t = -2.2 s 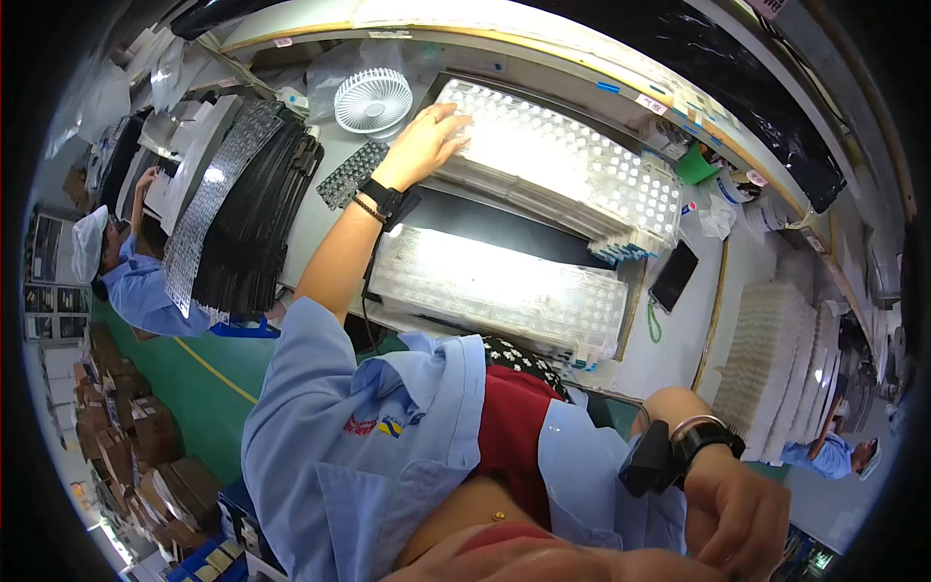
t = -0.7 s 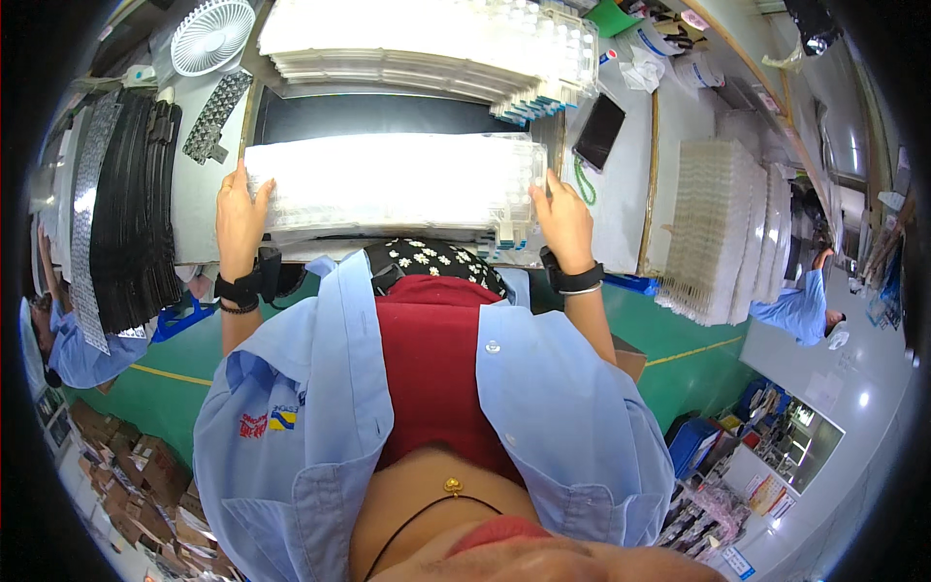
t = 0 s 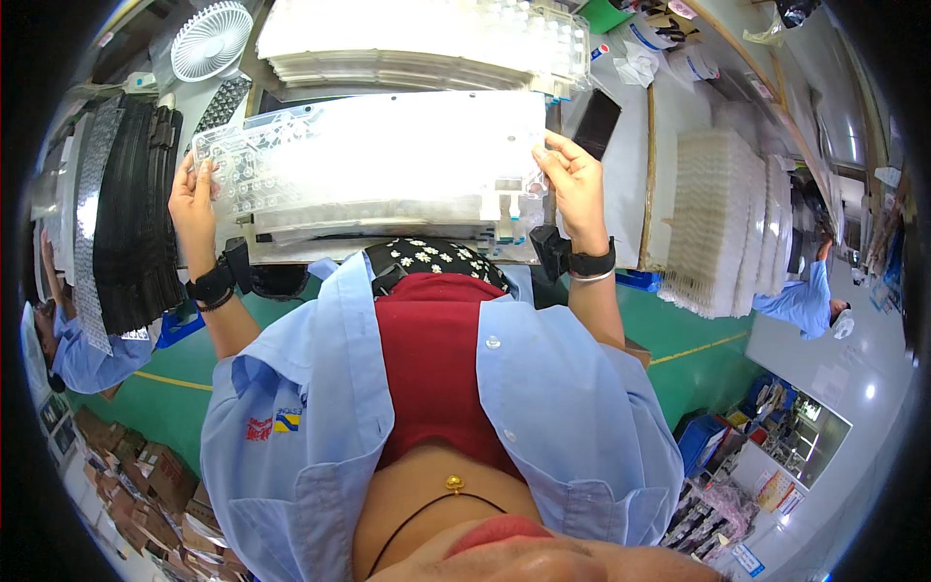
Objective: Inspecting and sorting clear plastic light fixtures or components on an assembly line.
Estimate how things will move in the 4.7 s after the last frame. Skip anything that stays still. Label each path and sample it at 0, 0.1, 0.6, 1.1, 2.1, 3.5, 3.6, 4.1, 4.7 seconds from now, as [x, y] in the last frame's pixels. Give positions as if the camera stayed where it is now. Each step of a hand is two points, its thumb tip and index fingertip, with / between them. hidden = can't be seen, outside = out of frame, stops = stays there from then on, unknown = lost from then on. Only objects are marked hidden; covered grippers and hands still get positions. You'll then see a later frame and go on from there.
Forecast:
clear keyboard membrane sheet: [371, 151] [370, 148] [392, 124] [435, 87] [428, 134] [419, 78] [419, 39] [436, 26] [437, 19]
left hand: [207, 164]/[200, 148] [200, 163]/[194, 149] [220, 150]/[230, 130] [272, 152]/[254, 110] [258, 148]/[253, 147] [218, 105]/[216, 97] [228, 57]/[226, 48] [280, 15]/[271, 17] [255, 64]/[239, 47]
right hand: [537, 150]/[533, 133] [538, 146]/[536, 126] [595, 128]/[591, 109] [624, 142]/[631, 128] [622, 159]/[625, 154] [592, 111]/[597, 101] [602, 86]/[609, 74] [585, 65]/[585, 49] [583, 108]/[590, 93]

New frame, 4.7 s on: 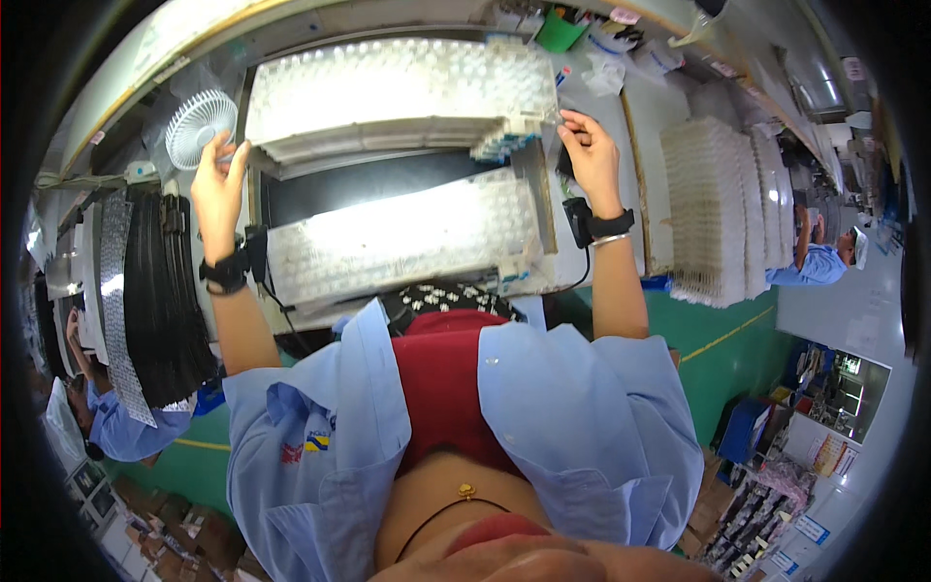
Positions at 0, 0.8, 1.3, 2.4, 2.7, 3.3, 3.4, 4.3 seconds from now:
clear keyboard membrane sheet: [403, 237] [403, 236] [428, 234] [422, 218] [411, 203] [392, 203] [396, 203] [393, 148]
left hand: [248, 150]/[230, 136] [267, 255]/[260, 248] [259, 256]/[249, 243] [277, 232]/[266, 239] [266, 227]/[257, 235] [235, 232]/[230, 234] [227, 236]/[222, 240] [214, 181]/[211, 177]
right hand: [558, 135]/[562, 119] [540, 214]/[541, 197] [618, 188]/[614, 173] [616, 193]/[618, 186] [618, 187]/[618, 180] [593, 184]/[594, 180] [587, 184]/[587, 182] [578, 132]/[576, 128]

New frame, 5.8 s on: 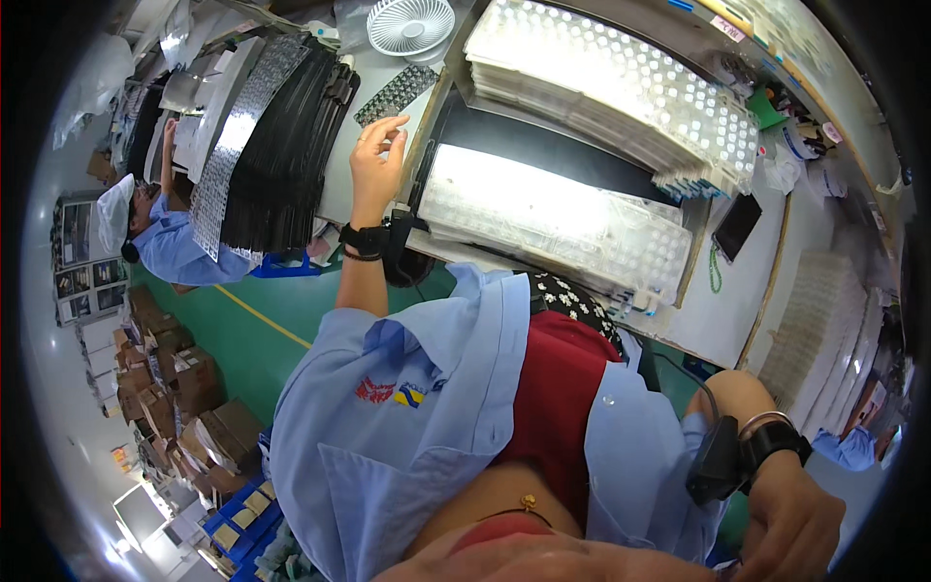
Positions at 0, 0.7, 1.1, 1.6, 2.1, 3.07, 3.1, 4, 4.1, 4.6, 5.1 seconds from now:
clear keyboard membrane sheet: [556, 218] [556, 218] [557, 219] [558, 192] [572, 165] [632, 199] [632, 198] [591, 184] [588, 182] [577, 187] [627, 75]
left hand: [402, 135]/[407, 118] [508, 226]/[522, 202] [444, 177]/[421, 156] [390, 131]/[390, 126] [388, 114]/[390, 102] [478, 145]/[482, 148] [477, 145]/[481, 147] [415, 133]/[408, 126] [405, 131]/[399, 126] [393, 137]/[387, 134] [464, 12]/[462, 9]

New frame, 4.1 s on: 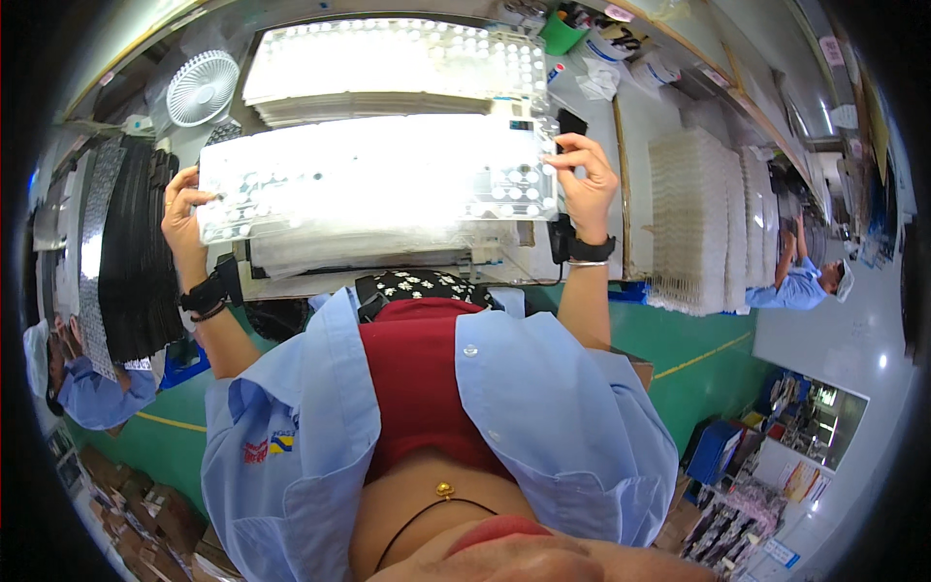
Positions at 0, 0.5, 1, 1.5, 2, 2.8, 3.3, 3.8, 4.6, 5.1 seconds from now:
clear keyboard membrane sheet: [378, 173] [370, 183] [390, 60] [401, 61] [407, 62] [393, 59] stops
clear keyboard membrane sheet: [386, 244] [386, 244] [386, 244] [386, 244] [386, 244] [381, 213] [368, 204] [380, 166] [404, 168] [386, 173]
left hand: [216, 199]/[209, 197] [210, 209]/[203, 208] [237, 68]/[236, 65] [261, 57]/[255, 60] [272, 58]/[250, 41] [267, 233]/[244, 215] [220, 210]/[219, 207] [230, 183]/[239, 170] [262, 173]/[260, 170] [228, 192]/[225, 186]
right hand: [557, 163]/[555, 160] [538, 170]/[541, 167] [544, 85]/[553, 67] [541, 77]/[541, 63] [542, 83]/[548, 68] [498, 216]/[512, 185] [515, 196]/[515, 175] [578, 158]/[573, 142] [602, 180]/[608, 177] [583, 177]/[584, 173]

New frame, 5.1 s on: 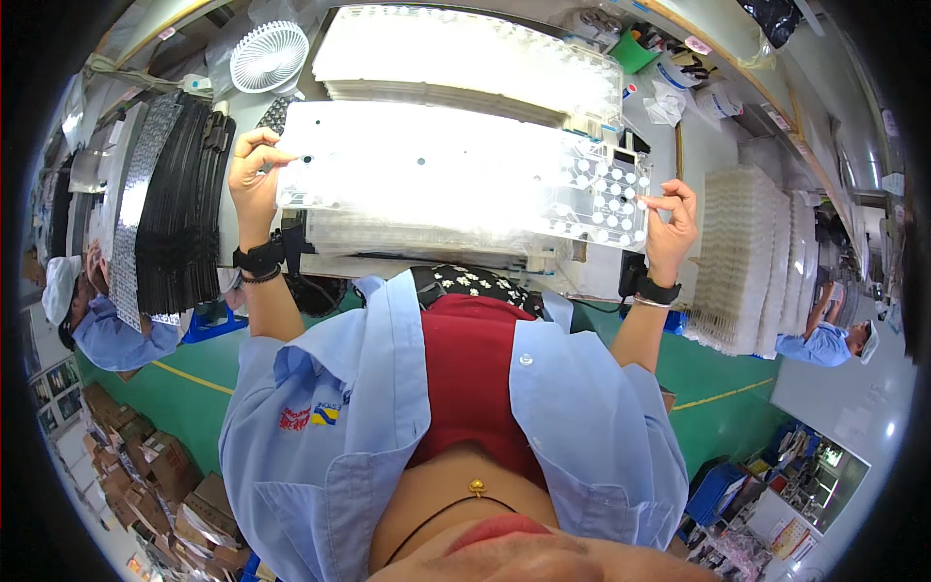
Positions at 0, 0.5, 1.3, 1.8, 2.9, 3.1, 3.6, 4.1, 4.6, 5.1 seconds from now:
clear keyboard membrane sheet: [463, 167] [460, 174] [471, 125] [485, 56] [476, 58] stops
clear keyboard membrane sheet: [436, 236] [436, 236] [436, 236] [436, 236] [450, 209] [442, 209] [445, 203] [443, 204] [442, 210] [428, 168]
left hand: [292, 160]/[290, 153] [282, 169]/[279, 164] [281, 119]/[281, 114] [303, 59]/[332, 39] [325, 187]/[302, 164] [471, 247]/[481, 211] [314, 195]/[296, 173] [315, 209]/[298, 197] [308, 184]/[309, 182] [241, 155]/[250, 153]
right hand: [649, 202]/[651, 198] [629, 205]/[630, 201] [633, 159]/[635, 155] [630, 105]/[619, 91] [572, 230]/[583, 215] [561, 229]/[572, 213] [564, 227]/[574, 215] [562, 229]/[572, 218] [571, 231]/[572, 216] [593, 192]/[590, 171]

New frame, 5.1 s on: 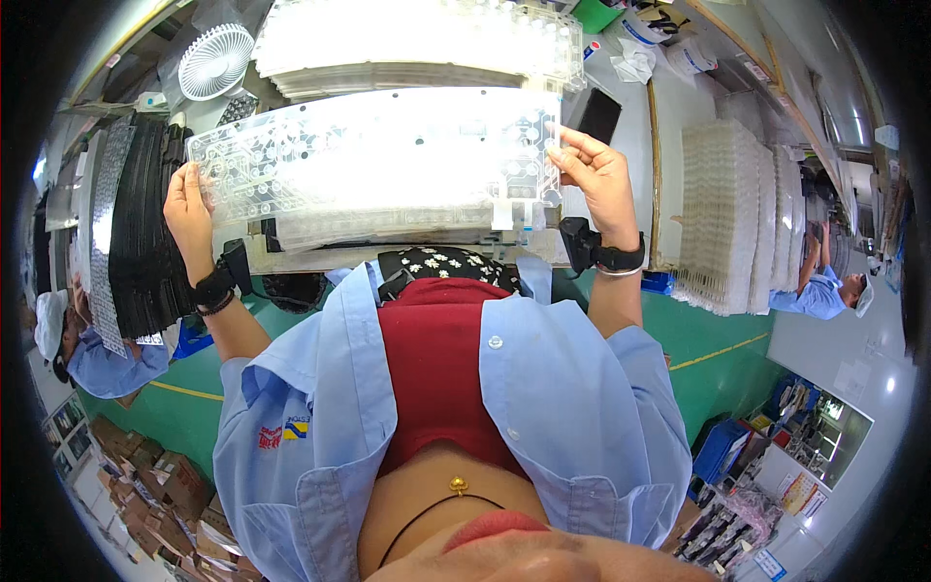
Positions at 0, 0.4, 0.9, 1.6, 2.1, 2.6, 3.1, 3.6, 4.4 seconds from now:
clear keyboard membrane sheet: [378, 150] [405, 178] [404, 184] [404, 182] [403, 187] [395, 148] [433, 101] [423, 144] [417, 143]
left hand: [192, 168]/[202, 164] [266, 178]/[268, 177] [280, 182]/[279, 182] [272, 188]/[273, 181] [272, 188]/[267, 178] [219, 181]/[225, 166] [276, 142]/[258, 105] [283, 149]/[269, 154] [240, 163]/[234, 161]
right hand: [555, 153]/[551, 132] [551, 167]/[558, 137] [539, 181]/[569, 161] [532, 195]/[544, 172] [537, 185]/[547, 164] [582, 145]/[584, 119] [655, 150]/[655, 132] [653, 156]/[649, 148] [618, 151]/[617, 142]

